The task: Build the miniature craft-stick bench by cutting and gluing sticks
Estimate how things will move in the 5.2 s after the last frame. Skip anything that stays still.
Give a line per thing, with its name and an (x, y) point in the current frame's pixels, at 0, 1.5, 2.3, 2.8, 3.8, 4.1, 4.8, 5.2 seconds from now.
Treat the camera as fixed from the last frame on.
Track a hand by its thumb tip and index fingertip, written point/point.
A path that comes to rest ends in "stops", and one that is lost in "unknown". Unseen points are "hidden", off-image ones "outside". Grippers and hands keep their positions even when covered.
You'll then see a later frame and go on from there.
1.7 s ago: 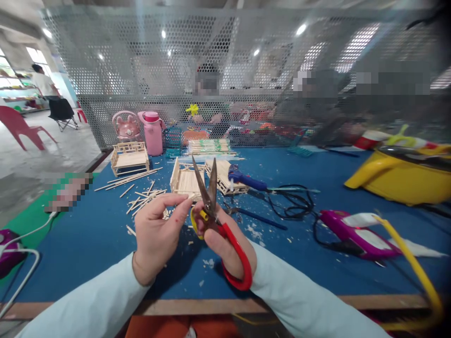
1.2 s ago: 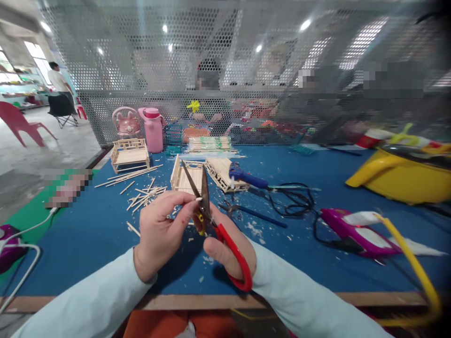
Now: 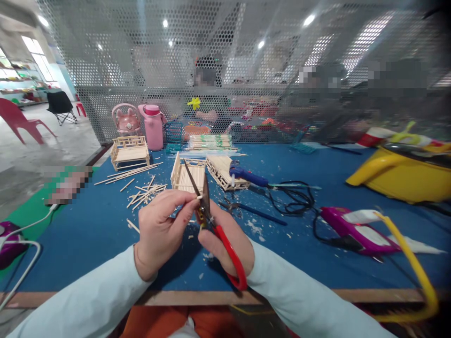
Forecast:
red and yellow scissors: (211, 225) (231, 204) (230, 202) (216, 212) (210, 220) (211, 211) (208, 221) (211, 219)
short wooden stick piece: (199, 198) (207, 208) (196, 198) (190, 191) (196, 194) stops
left hand: (194, 202)/(198, 203) (205, 208)/(210, 208) (199, 194)/(199, 198) (191, 188)/(196, 199) (192, 197)/(194, 206) (190, 193)/(196, 208) (193, 195)/(195, 208) (192, 196)/(194, 211)
right hand: (199, 236)/(185, 203) (208, 208)/(211, 197) (208, 206)/(210, 196) (211, 222)/(199, 205) (207, 222)/(190, 217) (216, 217)/(191, 210) (210, 224)/(188, 218) (202, 224)/(200, 228)

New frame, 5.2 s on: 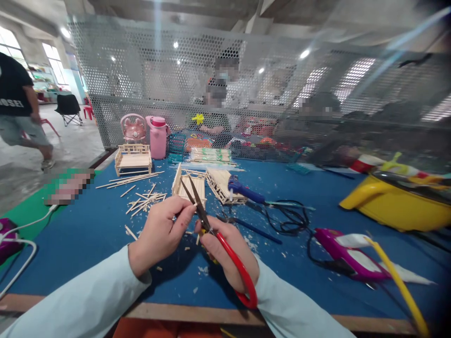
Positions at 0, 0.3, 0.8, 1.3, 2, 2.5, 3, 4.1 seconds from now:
red and yellow scissors: (209, 231) (209, 231) (215, 226) (235, 213) (210, 228) (205, 231) stops
short wooden stick piece: (195, 206) (193, 204) (203, 213) (206, 215) (194, 205) stops
left hand: (193, 207)/(193, 221) (193, 206)/(194, 219) (198, 213)/(200, 222) (208, 221)/(211, 216) (193, 200)/(190, 222) (193, 201)/(188, 223) (192, 202)/(187, 223) (195, 205)/(190, 226)
right hand: (201, 234)/(197, 239) (197, 234)/(189, 225) (202, 226)/(201, 229) (209, 218)/(213, 206) (206, 244)/(189, 221) (206, 250)/(183, 222) (207, 257)/(182, 214) (204, 243)/(182, 221)

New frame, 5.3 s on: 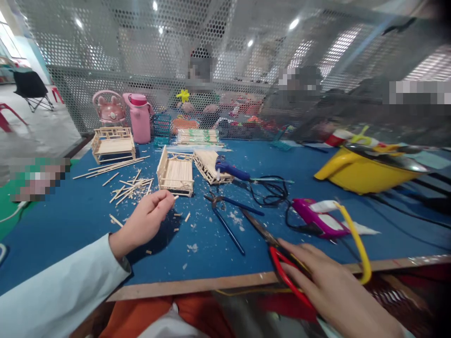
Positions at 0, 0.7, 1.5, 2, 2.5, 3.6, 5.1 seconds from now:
red and yellow scissors: (276, 247) (266, 232) (253, 212) stops
short wooden stick piece: (175, 197) (196, 200) (176, 186) (205, 174) (176, 187) hidden hidden
left hand: (173, 196)/(167, 212) (196, 202)/(190, 216) (172, 189)/(169, 187) (166, 181)/(165, 176) (174, 194)/(173, 189) (171, 188)/(170, 192) (162, 180)/(160, 186)
right hand: (284, 254)/(271, 239) (197, 200)/(195, 203) (178, 184)/(177, 185) (207, 174)/(201, 176) (184, 187)/(179, 186) (209, 172)/(203, 170) (218, 177)/(218, 188)

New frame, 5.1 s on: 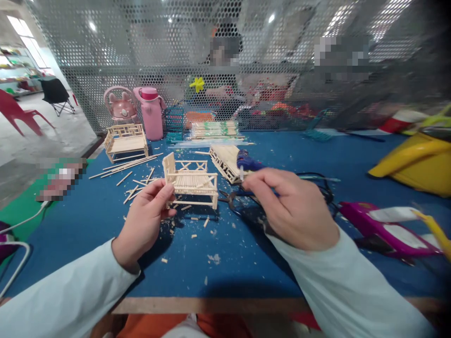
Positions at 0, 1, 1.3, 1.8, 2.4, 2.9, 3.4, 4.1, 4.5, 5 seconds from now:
left hand: (176, 183)/(175, 189) (181, 185)/(178, 192) (184, 188)/(182, 191) (181, 187)/(178, 192) (180, 186)/(179, 191) (176, 183)/(175, 188) (177, 182)/(176, 187) (182, 185)/(180, 190) stops
right hand: (246, 179)/(244, 191) (289, 238)/(280, 221) (213, 187)/(204, 173) unknown

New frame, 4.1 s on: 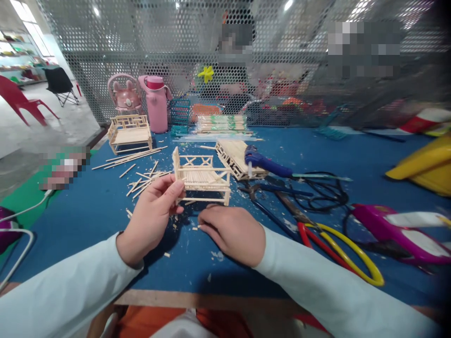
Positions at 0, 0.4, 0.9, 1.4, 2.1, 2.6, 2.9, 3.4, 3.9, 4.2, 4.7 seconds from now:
miniature stick bench with cross-braced rails: (202, 179) (203, 179) (202, 179) (203, 173) (199, 176) (200, 178) (200, 179) (201, 175) (203, 174) (199, 167) (204, 170)
short wooden stick piece: (199, 227) (194, 230) (194, 230) (219, 191) (198, 192) (198, 193) hidden hidden hidden hidden hidden
left hand: (188, 179)/(185, 185) (190, 181)/(185, 184) (188, 182)/(184, 187) (198, 175)/(193, 180) (197, 189)/(197, 192) (200, 192)/(199, 191) (194, 187)/(197, 191) (196, 185)/(191, 187) (194, 182)/(188, 182) (189, 175)/(185, 174) (193, 194)/(195, 191)
right hand: (202, 225)/(202, 228) (202, 223)/(198, 226) (203, 230)/(194, 231) (228, 194)/(214, 189) (204, 189)/(196, 186) (203, 191)/(194, 188) (206, 189)/(195, 187) (213, 198)/(204, 199) (216, 213)/(217, 218) (228, 210)/(228, 216) (211, 198)/(208, 197)

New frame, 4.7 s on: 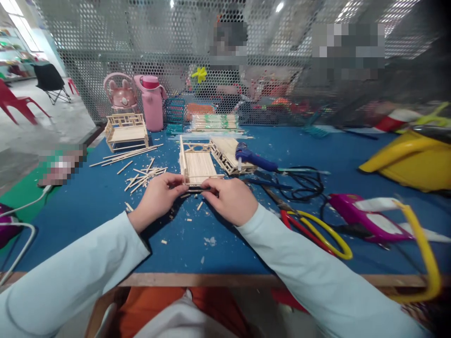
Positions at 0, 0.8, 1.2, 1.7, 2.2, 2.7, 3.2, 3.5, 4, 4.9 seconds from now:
tiny wooden stick offcut: hidden hidden hidden hidden hidden hidden (189, 195) (192, 196) (192, 177) (189, 176)
left hand: (189, 187)/(191, 185) (183, 195)/(183, 196) (191, 195)/(194, 197) (136, 184)/(137, 184) (155, 199)/(158, 204) (173, 194)/(170, 197) (183, 193)/(184, 203) (191, 192)/(189, 205) (180, 184)/(182, 179) (189, 177)/(188, 179)
right hand: (206, 191)/(202, 190) (218, 199)/(216, 200) (215, 198)/(215, 202) (188, 221)/(189, 221) (192, 212)/(194, 217) (197, 199)/(197, 204) (192, 198)/(188, 194) (194, 198)/(189, 197) (194, 178)/(189, 176) (191, 178)/(188, 177)

